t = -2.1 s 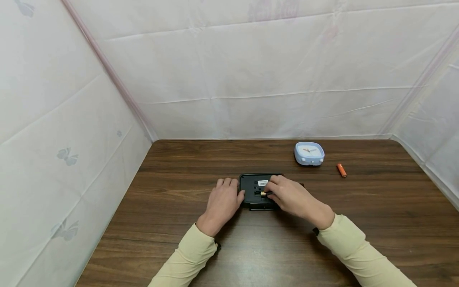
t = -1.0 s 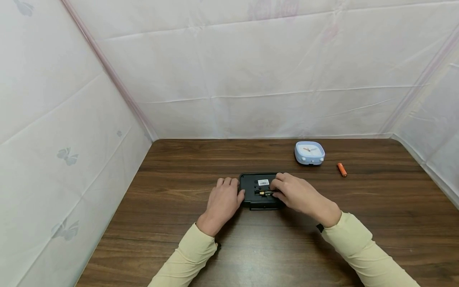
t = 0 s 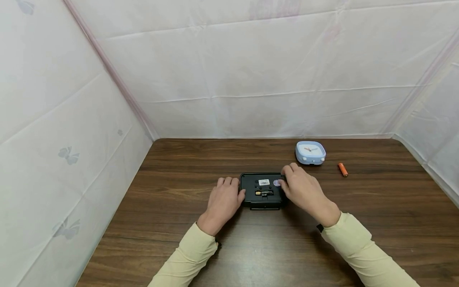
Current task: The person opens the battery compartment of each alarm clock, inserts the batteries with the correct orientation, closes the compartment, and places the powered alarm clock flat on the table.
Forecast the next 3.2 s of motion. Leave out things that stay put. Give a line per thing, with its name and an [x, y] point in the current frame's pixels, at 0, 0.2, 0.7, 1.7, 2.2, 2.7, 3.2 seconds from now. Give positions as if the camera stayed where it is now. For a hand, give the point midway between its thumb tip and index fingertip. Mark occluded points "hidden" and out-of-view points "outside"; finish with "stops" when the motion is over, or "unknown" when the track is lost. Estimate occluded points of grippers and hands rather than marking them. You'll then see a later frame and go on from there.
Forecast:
right hand: [276, 181] [279, 184] [277, 186] [277, 188] [277, 186] [287, 182] [291, 185]

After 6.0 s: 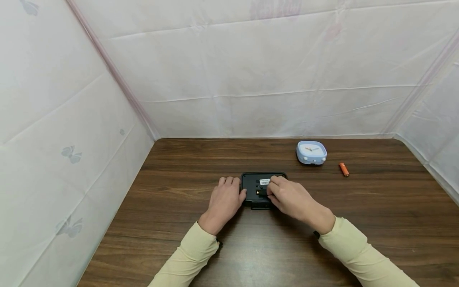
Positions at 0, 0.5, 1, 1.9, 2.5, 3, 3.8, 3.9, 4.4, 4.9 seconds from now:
right hand: [265, 197] [263, 197] [262, 197] [267, 182] [267, 183] [267, 183] [267, 183] [267, 183] [267, 183] [278, 177]

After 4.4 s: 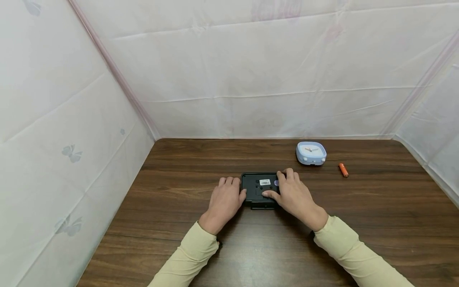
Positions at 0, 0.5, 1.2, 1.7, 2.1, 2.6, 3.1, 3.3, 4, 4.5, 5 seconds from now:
black rectangular alarm clock: [264, 190] [264, 190] [265, 187] [265, 184] [263, 183] [263, 180] [265, 179] [265, 179] [267, 182] [268, 179] [271, 179]
left hand: [236, 189] [236, 189] [235, 185] [239, 184] [240, 180] [244, 178] [247, 176] [249, 176] [254, 187] [252, 189] [251, 193]
right hand: [267, 184] [278, 177] [280, 175] [279, 175] [272, 178] [271, 179] [267, 173] [265, 173] [267, 167] [267, 165] [274, 166]

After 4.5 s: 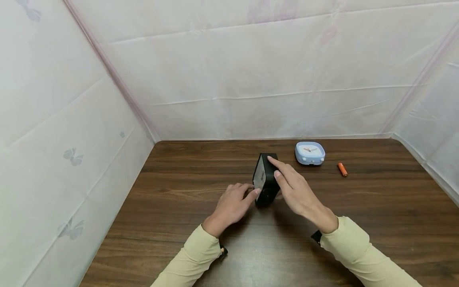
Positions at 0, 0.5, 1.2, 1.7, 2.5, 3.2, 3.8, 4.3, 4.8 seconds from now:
black rectangular alarm clock: [267, 179] [270, 179] [272, 181] [272, 183] [269, 187] [266, 189] stops
left hand: [251, 189] [250, 194] [248, 196] [247, 196] [243, 192] [239, 191] stops
right hand: [266, 165] [272, 166] [284, 169] [290, 176] [289, 184] [286, 188] stops

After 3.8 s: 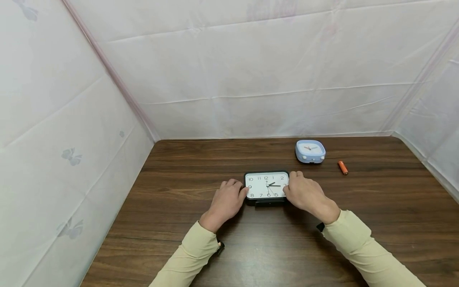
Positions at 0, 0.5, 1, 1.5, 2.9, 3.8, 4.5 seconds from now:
black rectangular alarm clock: [267, 187] [267, 187] [267, 187] [267, 188] [242, 171] [234, 158] [231, 154]
left hand: [239, 190] [239, 190] [239, 189] [239, 189] [215, 170] [208, 159] [206, 155]
right hand: [286, 187] [287, 186] [286, 187] [286, 187] [258, 172] [248, 158] [246, 152]

